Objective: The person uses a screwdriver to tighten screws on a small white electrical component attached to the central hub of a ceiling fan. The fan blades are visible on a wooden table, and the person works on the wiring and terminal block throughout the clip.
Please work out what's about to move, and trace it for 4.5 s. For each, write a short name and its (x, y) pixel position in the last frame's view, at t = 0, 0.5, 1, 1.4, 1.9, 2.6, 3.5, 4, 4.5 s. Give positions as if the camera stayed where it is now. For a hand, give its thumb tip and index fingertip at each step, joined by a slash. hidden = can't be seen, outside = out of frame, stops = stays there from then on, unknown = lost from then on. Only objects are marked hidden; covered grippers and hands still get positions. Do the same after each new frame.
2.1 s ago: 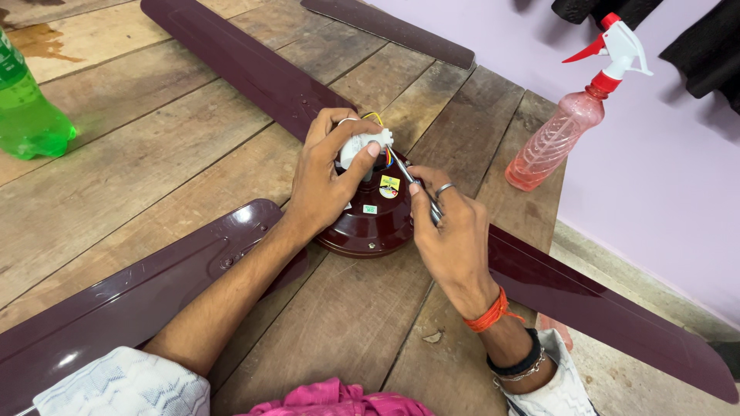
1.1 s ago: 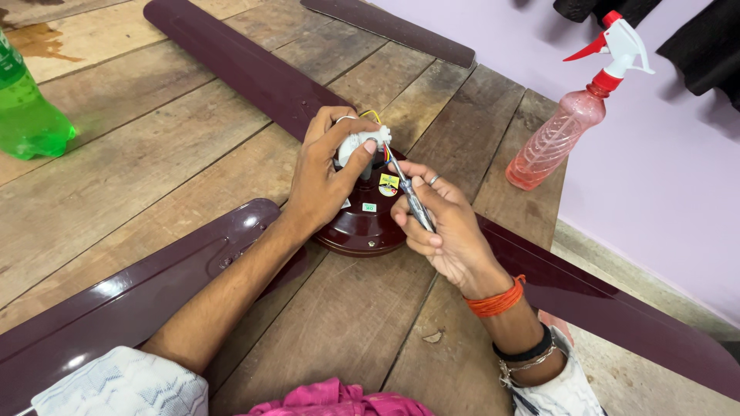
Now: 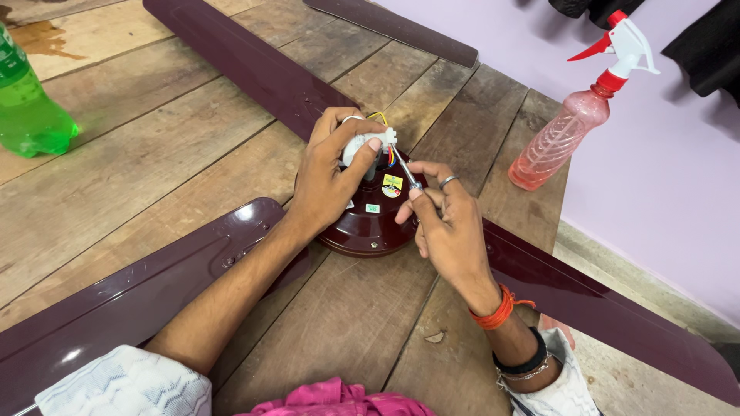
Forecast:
screwdriver with red cap: (410, 178) (407, 175) (422, 202) (413, 181) (416, 192) (405, 174) (415, 190) (407, 173) (429, 188)
right hand: (414, 190)/(409, 169) (414, 190)/(407, 172) (429, 185)/(404, 166) (419, 194)/(413, 165) (410, 196)/(409, 163) (411, 185)/(402, 164) (410, 193)/(407, 162) (411, 188)/(405, 164) (424, 196)/(417, 169)

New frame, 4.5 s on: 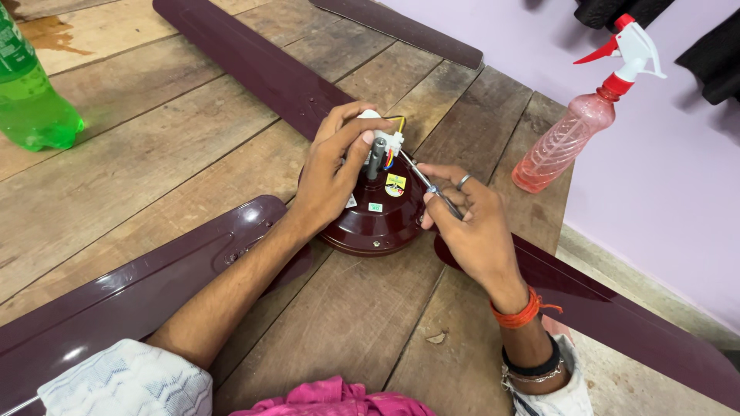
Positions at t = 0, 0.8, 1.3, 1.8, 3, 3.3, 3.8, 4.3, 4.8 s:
right hand: (427, 196)/(420, 169) (435, 190)/(434, 168) (434, 190)/(431, 172) (435, 189)/(432, 171) (426, 195)/(426, 174) (430, 185)/(432, 175) (439, 184)/(445, 175) (440, 188)/(444, 179) (437, 186)/(450, 169)

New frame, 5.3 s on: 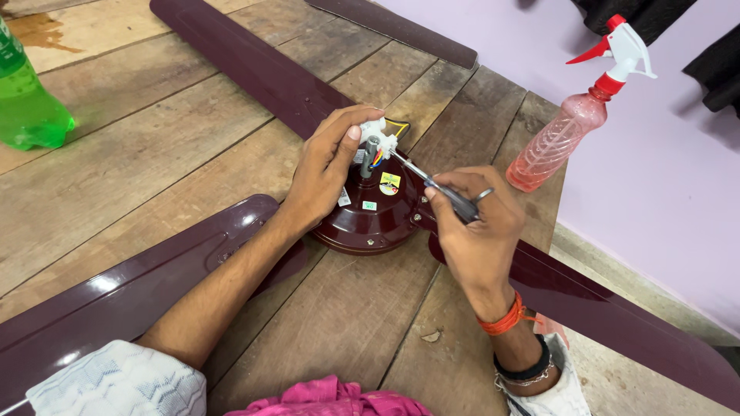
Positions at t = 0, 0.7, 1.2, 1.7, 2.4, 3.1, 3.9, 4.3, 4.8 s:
screwdriver with red cap: (437, 187) (429, 192) (424, 192) stops
left hand: (357, 126)/(379, 114) (366, 134)/(383, 116) (368, 137)/(384, 118) (369, 137)/(385, 118) (367, 135)/(386, 119) (363, 133)/(383, 117) (349, 125)/(370, 105) (341, 120)/(368, 104) (351, 123)/(371, 105)
right hand: (432, 187)/(441, 179) (429, 195)/(431, 181) (414, 198)/(423, 180) (420, 190)/(420, 173) (423, 190)/(419, 179) (414, 193)/(413, 171) (417, 195)/(420, 179) (420, 191)/(419, 172) (425, 187)/(415, 173)

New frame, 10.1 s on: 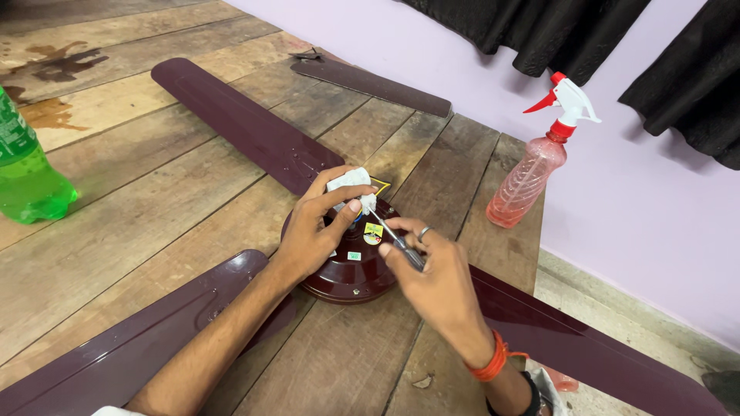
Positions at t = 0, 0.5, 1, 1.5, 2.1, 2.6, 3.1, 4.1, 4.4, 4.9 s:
screwdriver with red cap: (399, 242) (388, 230) (390, 230) (399, 238) (424, 236) (384, 246) (378, 246) stops
left hand: (360, 204)/(371, 190) (358, 202)/(370, 191) (353, 199)/(369, 186) (343, 189)/(346, 164) (324, 216)/(331, 192) (352, 256)/(361, 249) (347, 256)/(354, 237) (370, 255)/(374, 232) (370, 257)/(373, 238) (365, 256)/(368, 238)
right hand: (390, 251)/(393, 228) (394, 246)/(393, 222) (398, 239)/(402, 230) (404, 255)/(401, 222) (409, 241)/(403, 226) (376, 257)/(369, 236) (364, 270)/(365, 238) (371, 265)/(361, 252) (363, 274)/(361, 251) (365, 268)/(359, 253)

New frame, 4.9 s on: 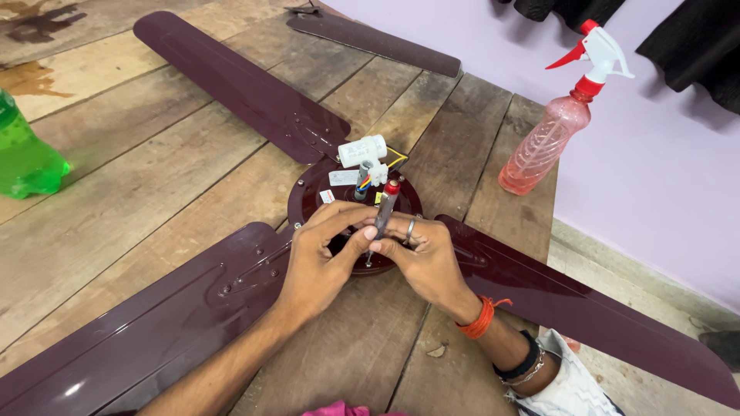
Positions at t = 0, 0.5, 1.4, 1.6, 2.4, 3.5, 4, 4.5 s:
left hand: (373, 230)/(375, 211) (374, 231)/(376, 212) (378, 240)/(379, 212) (378, 238)/(376, 217) (379, 236)/(373, 222) (385, 242)/(380, 225) stops
right hand: (372, 241)/(365, 226) (375, 241)/(367, 227) (372, 241)/(378, 224) (372, 243)/(380, 225) (374, 245)/(370, 236) (366, 249)/(375, 248) (366, 253)/(369, 239) (368, 247)/(376, 247)

